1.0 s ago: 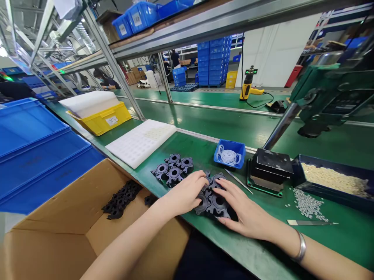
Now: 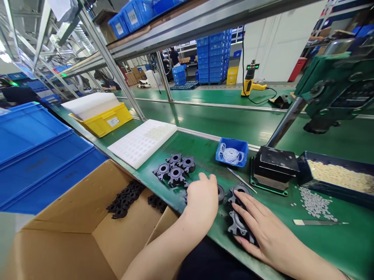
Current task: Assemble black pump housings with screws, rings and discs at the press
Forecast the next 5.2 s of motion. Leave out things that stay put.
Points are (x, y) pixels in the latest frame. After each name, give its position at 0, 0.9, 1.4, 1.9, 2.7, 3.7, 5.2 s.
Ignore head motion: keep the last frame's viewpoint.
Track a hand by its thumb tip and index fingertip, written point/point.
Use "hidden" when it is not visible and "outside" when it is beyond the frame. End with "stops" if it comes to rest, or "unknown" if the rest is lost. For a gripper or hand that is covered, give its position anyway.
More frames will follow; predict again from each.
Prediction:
black pump housing: (189, 198) (195, 192) (195, 192) (195, 191) (192, 187) stops
black pump housing: (218, 193) (200, 171) stops
black pump housing: (240, 194) (237, 190) (236, 191) (236, 190) (221, 178) (218, 176) (218, 177)
black pump housing: (240, 223) (234, 219) (233, 219) (232, 217) (212, 197) (209, 196) (211, 194)
left hand: (210, 187)/(210, 185) (182, 177)/(181, 172) (182, 179)/(184, 173) (197, 194)/(207, 182) (190, 174)/(190, 164) (178, 170)/(177, 161) unknown
right hand: (240, 232)/(233, 206) (232, 225)/(229, 201) (232, 225)/(228, 201) (231, 226)/(228, 201) (207, 204)/(212, 184) (205, 204)/(208, 184) unknown

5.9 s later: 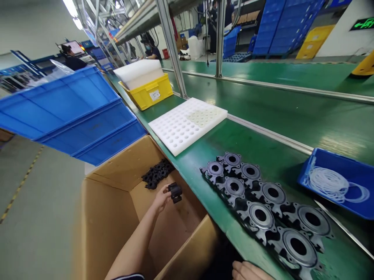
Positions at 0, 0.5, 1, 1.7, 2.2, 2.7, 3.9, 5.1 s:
black pump housing: (174, 189) (220, 240) outside outside outside outside outside outside
black pump housing: (176, 198) outside outside outside outside outside outside outside
bunch of white rings: (328, 183) (328, 183) (328, 183) (328, 183) (328, 183) (328, 183) (328, 183) (342, 179)
left hand: (176, 186)/(175, 184) outside/(198, 241) outside outside outside outside outside/(344, 268) (196, 138)/(188, 130)

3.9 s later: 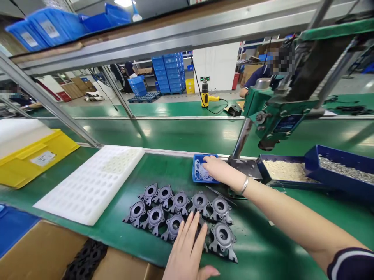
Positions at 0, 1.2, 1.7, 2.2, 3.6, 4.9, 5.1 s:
white foam tray with holes: (93, 181) (92, 182) (103, 190) (108, 192) stops
bunch of white rings: (205, 171) (205, 169) (200, 165) (153, 196) (137, 232) (148, 227) (144, 225)
left hand: (218, 273)/(207, 224) (118, 189)/(106, 185) (123, 205)/(114, 197) (157, 197)/(155, 186) (138, 211)/(147, 200) (149, 208)/(151, 197) (145, 206)/(148, 197)
right hand: (209, 170)/(207, 170) (210, 164)/(211, 165) (198, 162)/(201, 164) (155, 200)/(158, 200) (151, 188)/(153, 191) (163, 198)/(150, 195) (160, 195)/(147, 190)

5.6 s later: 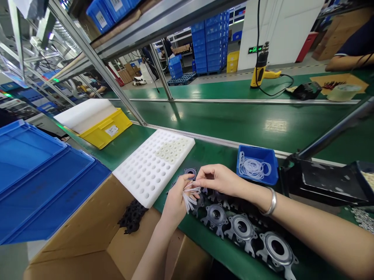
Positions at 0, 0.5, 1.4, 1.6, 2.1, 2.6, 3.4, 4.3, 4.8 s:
bunch of white rings: (190, 198) (182, 209) (201, 216) (201, 216) (202, 209) (208, 213) (214, 235) (218, 234) (226, 223)
left hand: (192, 186)/(195, 179) (186, 190)/(192, 181) (204, 196)/(209, 186) (204, 195)/(209, 186) (203, 193)/(210, 184) (211, 199)/(216, 189) (219, 214)/(225, 199) (219, 209)/(225, 199) (229, 206)/(232, 195)
right hand: (193, 185)/(200, 188) (206, 173)/(210, 177) (212, 176)/(204, 174) (219, 179)/(210, 176) (220, 188)/(211, 180) (218, 197)/(223, 200) (227, 185)/(221, 180) (244, 209)/(226, 199) (234, 217)/(240, 222)

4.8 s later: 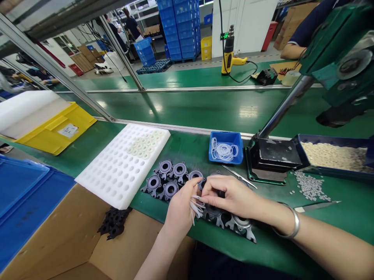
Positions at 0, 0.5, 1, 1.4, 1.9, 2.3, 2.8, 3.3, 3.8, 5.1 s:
bunch of white rings: (196, 208) (202, 207) (206, 209) (195, 209) (209, 224) (210, 227) (213, 227) (219, 212) (227, 214) (239, 237)
left hand: (198, 191)/(202, 181) (202, 195)/(209, 183) (207, 198)/(213, 179) (195, 197)/(202, 181) (210, 201)/(219, 185) (213, 201)/(220, 188) (214, 201)/(221, 188) (218, 193)/(222, 179) (227, 197)/(232, 176) (243, 213)/(249, 201)
right hand: (201, 200)/(207, 203) (212, 193)/(216, 200) (216, 195)/(221, 198) (218, 173)/(225, 180) (218, 172)/(220, 174) (227, 178)/(213, 171) (240, 192)/(225, 186) (227, 212)/(231, 211) (231, 205)/(238, 207) (260, 188)/(245, 179)

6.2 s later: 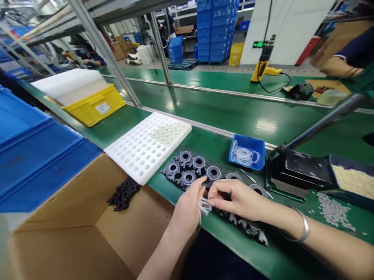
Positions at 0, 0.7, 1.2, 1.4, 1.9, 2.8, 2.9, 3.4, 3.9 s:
bunch of white rings: (204, 207) (153, 200) (172, 203) (172, 203) (174, 201) (178, 197) (179, 201) (184, 220) (186, 216)
left hand: (202, 191)/(206, 180) (154, 186)/(160, 178) (172, 186)/(174, 173) (172, 185)/(174, 173) (173, 184)/(176, 173) (176, 182)/(178, 172) (178, 185)/(180, 172) (186, 199)/(191, 184) (187, 198)/(191, 184)
right hand: (208, 203)/(214, 206) (175, 165)/(183, 169) (174, 162)/(175, 165) (173, 163)/(166, 160) (181, 164)/(173, 163) (176, 190)/(184, 192) (180, 183)/(187, 186) (189, 172)/(193, 175) (193, 177)/(179, 174)

